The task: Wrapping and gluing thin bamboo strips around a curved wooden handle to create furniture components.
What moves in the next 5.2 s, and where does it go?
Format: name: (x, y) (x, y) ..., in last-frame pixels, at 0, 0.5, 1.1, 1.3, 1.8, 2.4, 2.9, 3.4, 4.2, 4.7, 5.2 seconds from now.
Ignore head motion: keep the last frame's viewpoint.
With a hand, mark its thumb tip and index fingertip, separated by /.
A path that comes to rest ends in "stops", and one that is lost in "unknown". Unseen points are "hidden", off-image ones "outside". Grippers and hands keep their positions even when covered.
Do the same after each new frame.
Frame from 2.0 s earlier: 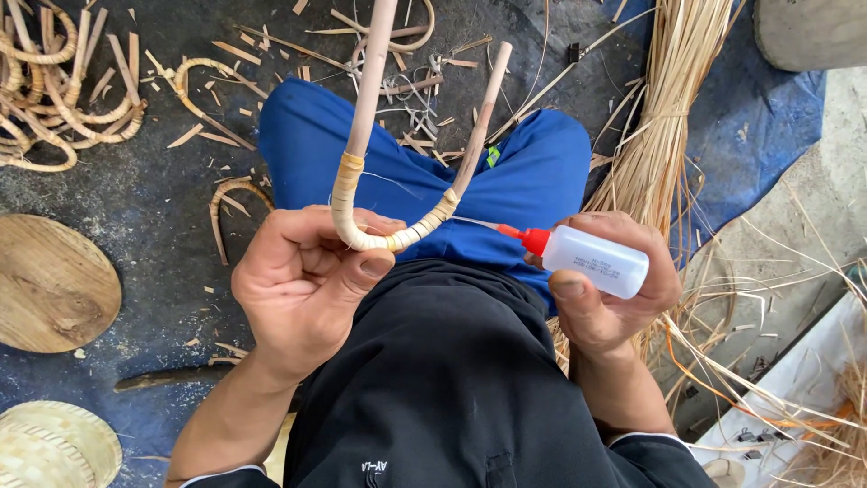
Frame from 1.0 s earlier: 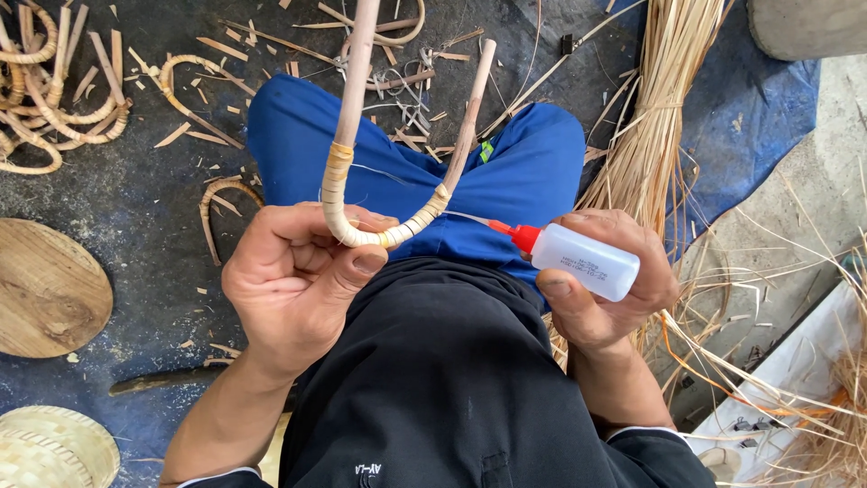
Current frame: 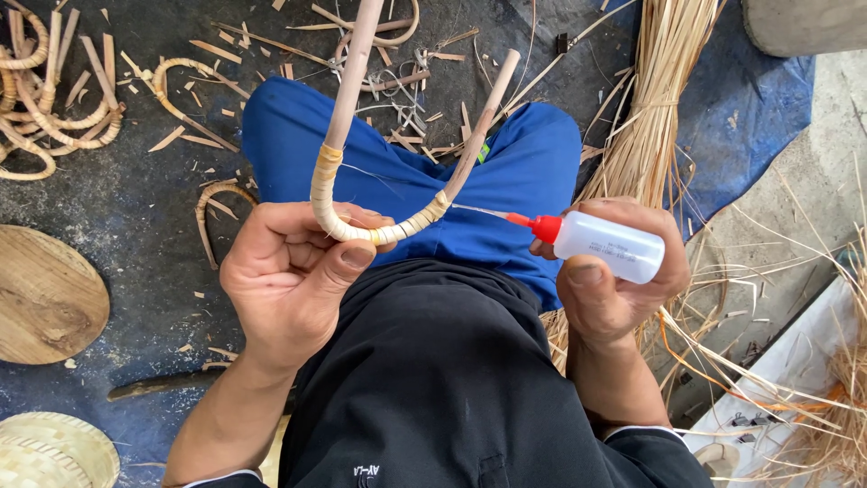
white glue bottle with red nozzle: (604, 245) (599, 244) (598, 243) (649, 239) (666, 182) (614, 211) (605, 203) (664, 108) (652, 122) (638, 138) (701, 263)
U-shaped handle with pale wrapping: (349, 233) (353, 232) (352, 229) (368, 221) (430, 256) (438, 259) (434, 254) (323, 157) hidden hidden hidden
U-shaped handle with tan wrapping: (160, 72) (160, 72) (160, 72) (160, 72) (160, 72) (160, 72) (160, 72) (160, 72) (204, 63) (181, 119) (341, 178)
left hand: (359, 246)/(338, 217) (363, 244)/(342, 217) (363, 239)/(345, 214) (364, 229)/(360, 205) (413, 240)/(435, 228) (425, 245)/(443, 236) (419, 242)/(438, 231) (285, 156)/(297, 143) (189, 75)/(186, 59) (168, 119)/(171, 112) (347, 202)/(332, 175)
right hand: (588, 267)/(594, 216) (581, 259)/(590, 213) (579, 257)/(589, 211) (653, 266)/(643, 211) (715, 209)/(657, 165) (601, 231)/(615, 176) (592, 225)/(615, 168) (695, 134)/(640, 118) (683, 136)/(631, 135) (673, 156)/(619, 146) (727, 296)/(672, 247)

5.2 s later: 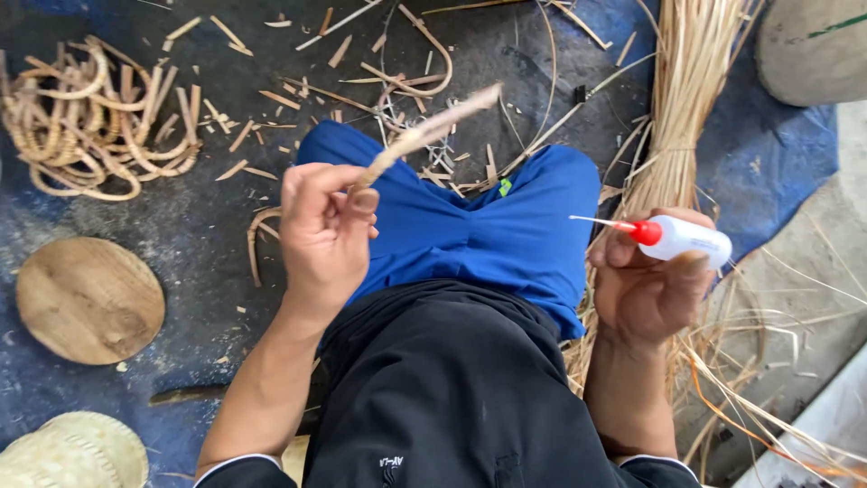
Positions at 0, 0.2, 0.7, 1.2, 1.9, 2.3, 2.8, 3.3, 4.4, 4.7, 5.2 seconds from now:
white glue bottle with red nozzle: (680, 241) (685, 246) (672, 246) (626, 261) (607, 260) (604, 263) (601, 263) (737, 211) (619, 230) (620, 231) (613, 226)
U-shaped handle with tan wrapping: (368, 176) (386, 189) (388, 202) (424, 228) (420, 232) (419, 233) (416, 234) (440, 255) (454, 260) stops
left hand: (372, 195)/(361, 176) (390, 196)/(377, 182) (386, 206)/(360, 186) (419, 244)/(400, 209) (417, 248)/(397, 216) (416, 249)/(398, 219) (415, 249)/(397, 220) (430, 256)/(434, 230) (440, 264)/(460, 246) (443, 262)/(461, 247) (440, 257)/(459, 240)
right hand: (704, 265)/(655, 233) (710, 265)/(659, 241) (698, 271)/(651, 232) (625, 282)/(620, 231) (588, 269)/(603, 232) (579, 271)/(601, 238) (575, 270)/(597, 238) (766, 241)/(707, 203) (605, 241)/(620, 202) (605, 240)/(625, 204) (601, 232)/(622, 203)

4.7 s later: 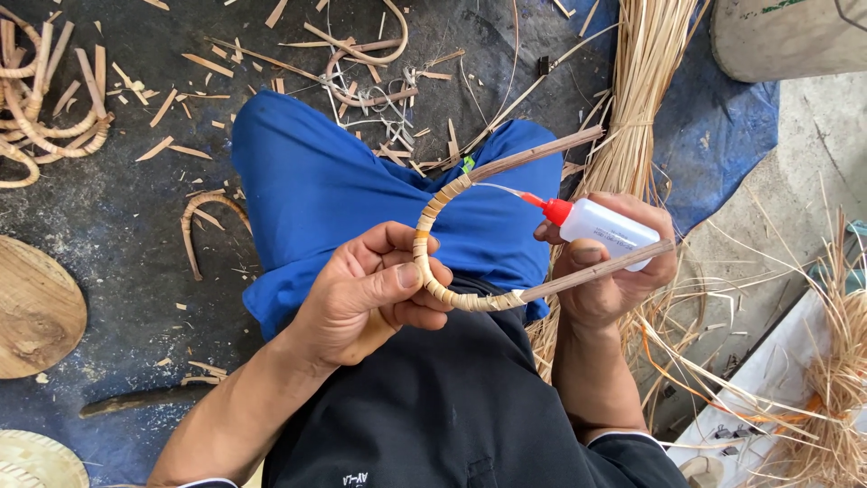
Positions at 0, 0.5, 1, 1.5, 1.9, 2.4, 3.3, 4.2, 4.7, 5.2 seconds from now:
white glue bottle with red nozzle: (606, 232) (597, 224) (614, 149) (617, 151) (606, 154) (604, 146) (587, 255) (570, 259) (569, 260) (659, 240)
U-shaped handle with tan wrapping: (423, 264) (424, 258) (68, 118) hidden hidden hidden hidden hidden hidden hidden
U-shaped handle with brownish wrapping: (201, 199) (201, 199) (201, 199) (201, 199) (228, 211) outside (417, 252) (307, 240) (297, 244) (337, 262)
left hand: (410, 265)/(431, 245) (407, 258)/(428, 236) (72, 141)/(89, 126) (214, 208)/(223, 191) (225, 217)/(234, 194) (52, 159)/(45, 149) (341, 222)/(349, 202) (338, 229)/(344, 209) (339, 230)/(343, 208) (361, 241)/(374, 226)
right hand: (591, 243)/(612, 199) (585, 231)/(608, 196) (648, 166)/(596, 161) (649, 162)/(598, 161) (635, 163)/(589, 160) (633, 162)/(579, 156) (574, 278)/(576, 221) (546, 274)/(565, 227) (543, 273)/(565, 229) (675, 269)/(643, 214)

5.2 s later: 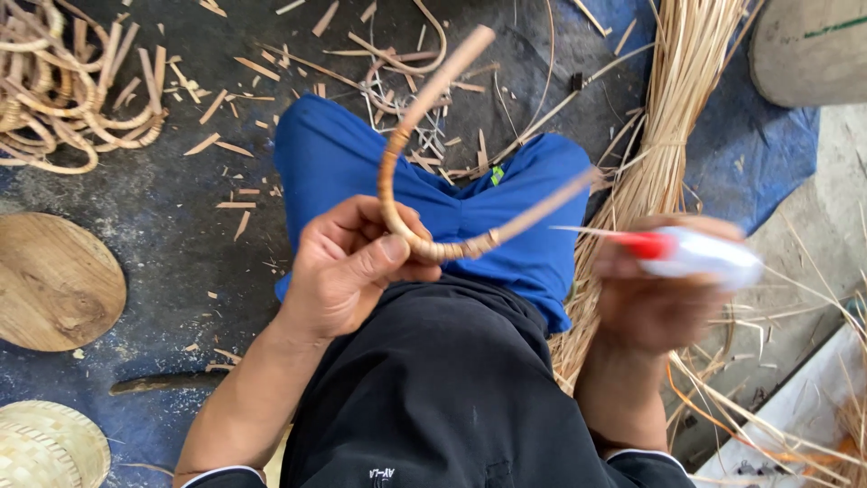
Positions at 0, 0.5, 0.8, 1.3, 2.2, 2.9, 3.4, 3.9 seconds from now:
white glue bottle with red nozzle: (694, 255) (652, 219) (622, 235) (613, 234) (604, 238) (578, 154) (395, 6) outside
U-shaped handle with brownish wrapping: (405, 237) (443, 284) (448, 282) (446, 280) (444, 280) (195, 139) hidden hidden
left hand: (394, 235)/(407, 222) (430, 279)/(455, 267) (435, 278)/(461, 267) (434, 278)/(459, 267) (430, 278)/(457, 266) (187, 143)/(201, 145) (312, 194)/(277, 176) (365, 239)/(304, 185)
right hand: (710, 285)/(678, 228) (688, 237)/(647, 206) (611, 252)/(613, 206) (604, 251)/(614, 202) (596, 252)/(612, 206) (576, 148)/(606, 122) (417, 48)/(426, 14) outside

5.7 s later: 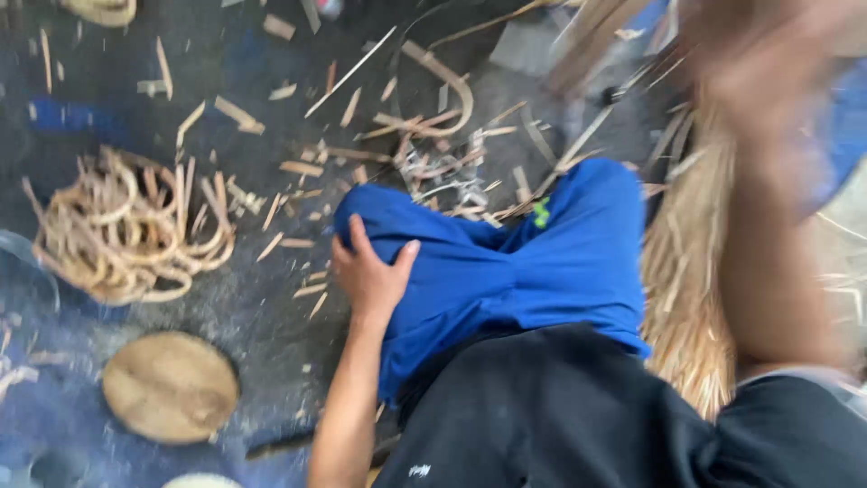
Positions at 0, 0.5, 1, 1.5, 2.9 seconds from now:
tied bundle of bare U-shaped handles: (596, 34) (440, 255) (472, 224) (452, 187) (480, 52)
left hand: (414, 245)/(347, 214) (429, 245)/(445, 227) (487, 294)/(482, 259) (448, 261)/(435, 239) (382, 233)/(370, 221)
right hand: (658, 56)/outside (442, 298)/(471, 255) (490, 267)/(478, 244) (481, 212)/(470, 199) (452, 108)/(442, 77)

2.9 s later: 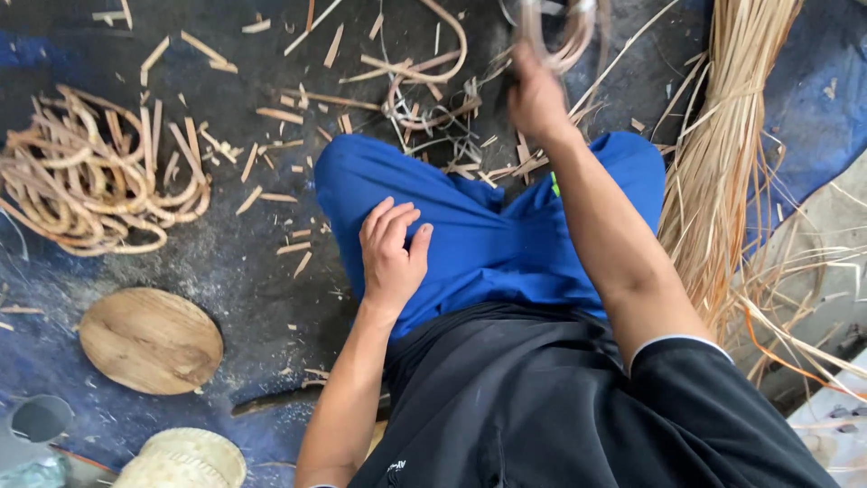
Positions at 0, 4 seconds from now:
tied bundle of bare U-shaped handles: (558, 30) (652, 15)
left hand: (427, 229)/(415, 216) (453, 188)/(445, 179)
right hand: (515, 93)/(510, 55) outside

